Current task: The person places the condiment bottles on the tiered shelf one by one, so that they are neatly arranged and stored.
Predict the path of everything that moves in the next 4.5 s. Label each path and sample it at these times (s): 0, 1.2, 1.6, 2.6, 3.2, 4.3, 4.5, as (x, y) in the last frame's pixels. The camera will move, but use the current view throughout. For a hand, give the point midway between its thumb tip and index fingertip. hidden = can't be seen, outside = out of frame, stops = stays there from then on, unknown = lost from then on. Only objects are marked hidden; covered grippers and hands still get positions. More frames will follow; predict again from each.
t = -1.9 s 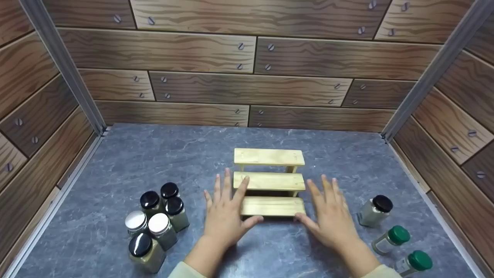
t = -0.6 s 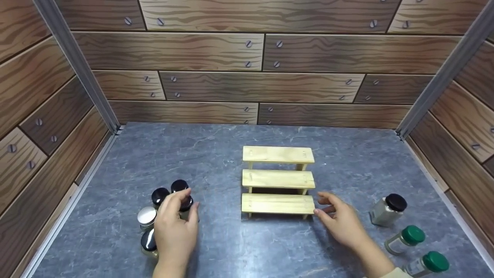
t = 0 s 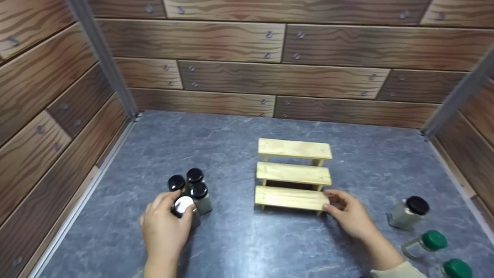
silver-capped jar of dark green herbs: (186, 211) (188, 209) (195, 181) (273, 131) stops
black-capped jar of pale green spice: (201, 198) (201, 198) (201, 198) (201, 198) (201, 198) (201, 198) (212, 188)
left hand: (196, 200) (198, 203) (207, 172) (286, 123) (286, 127) (220, 182) (220, 189)

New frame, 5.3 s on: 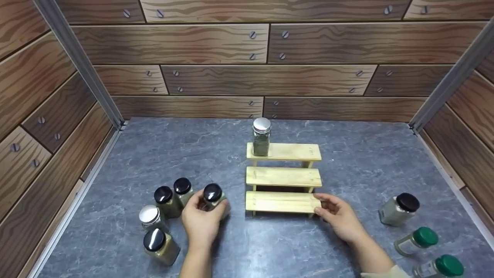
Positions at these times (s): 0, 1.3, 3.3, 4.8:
black-capped jar of pale green spice: (215, 200) (299, 133) (294, 133) (294, 133)
large black-capped jar of tan spice: (161, 246) (161, 246) (161, 246) (241, 201)
left hand: (227, 196) (307, 131) (159, 236) (250, 203)

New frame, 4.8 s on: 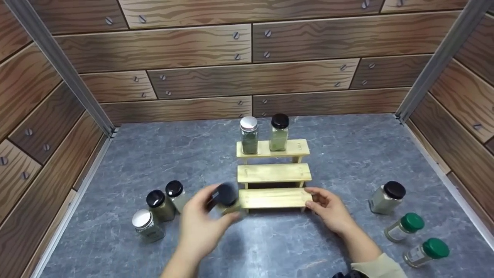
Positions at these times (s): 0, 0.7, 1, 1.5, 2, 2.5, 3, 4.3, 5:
large black-capped jar of tan spice: (229, 201) (315, 128) (313, 127) (313, 127) (314, 126) (307, 129) stops
silver-capped glass herb jar: (147, 226) (147, 226) (147, 226) (147, 226) (147, 226) (147, 226) (147, 226) (144, 203) (236, 153)
left hand: (240, 202) (324, 128) (320, 128) (316, 125) (319, 124) (285, 150) (145, 211) (161, 198) (245, 154)

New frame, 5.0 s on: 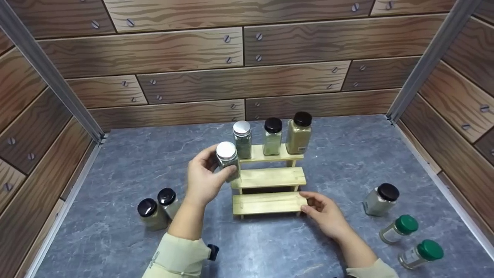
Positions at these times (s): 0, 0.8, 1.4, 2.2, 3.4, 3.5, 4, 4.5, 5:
silver-capped glass herb jar: (228, 160) (239, 167) stops
black-capped jar of brown spice: (153, 214) (153, 214) (153, 214) (152, 213) (200, 183) (223, 174) (273, 162) (276, 166) (275, 166)
left hand: (237, 160) (246, 165) (237, 167) (157, 207) (213, 182) (235, 177) (278, 165) stops

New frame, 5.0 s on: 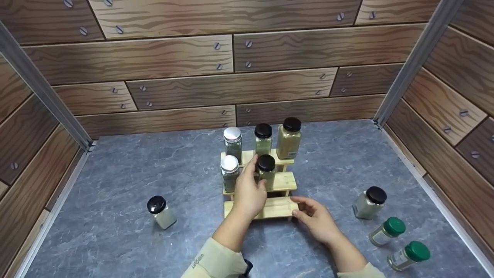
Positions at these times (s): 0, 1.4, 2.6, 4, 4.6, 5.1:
black-capped jar of white powder: (161, 212) (160, 211) (297, 169) hidden (291, 169) (291, 169)
left hand: (266, 170) (168, 209) (306, 169) (301, 160) (296, 179) (229, 211)
right hand: (297, 206) (297, 205) (297, 207) (297, 210) (302, 207) (365, 186)

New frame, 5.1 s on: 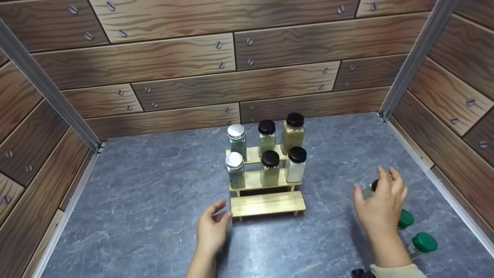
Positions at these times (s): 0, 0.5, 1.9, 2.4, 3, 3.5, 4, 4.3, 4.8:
black-capped jar of grey powder: (374, 188) (374, 188) (309, 199) (246, 199) stops
right hand: (370, 179) (377, 180) (310, 200) (252, 199) (247, 195) (265, 196) (445, 222) (441, 237) (431, 245)

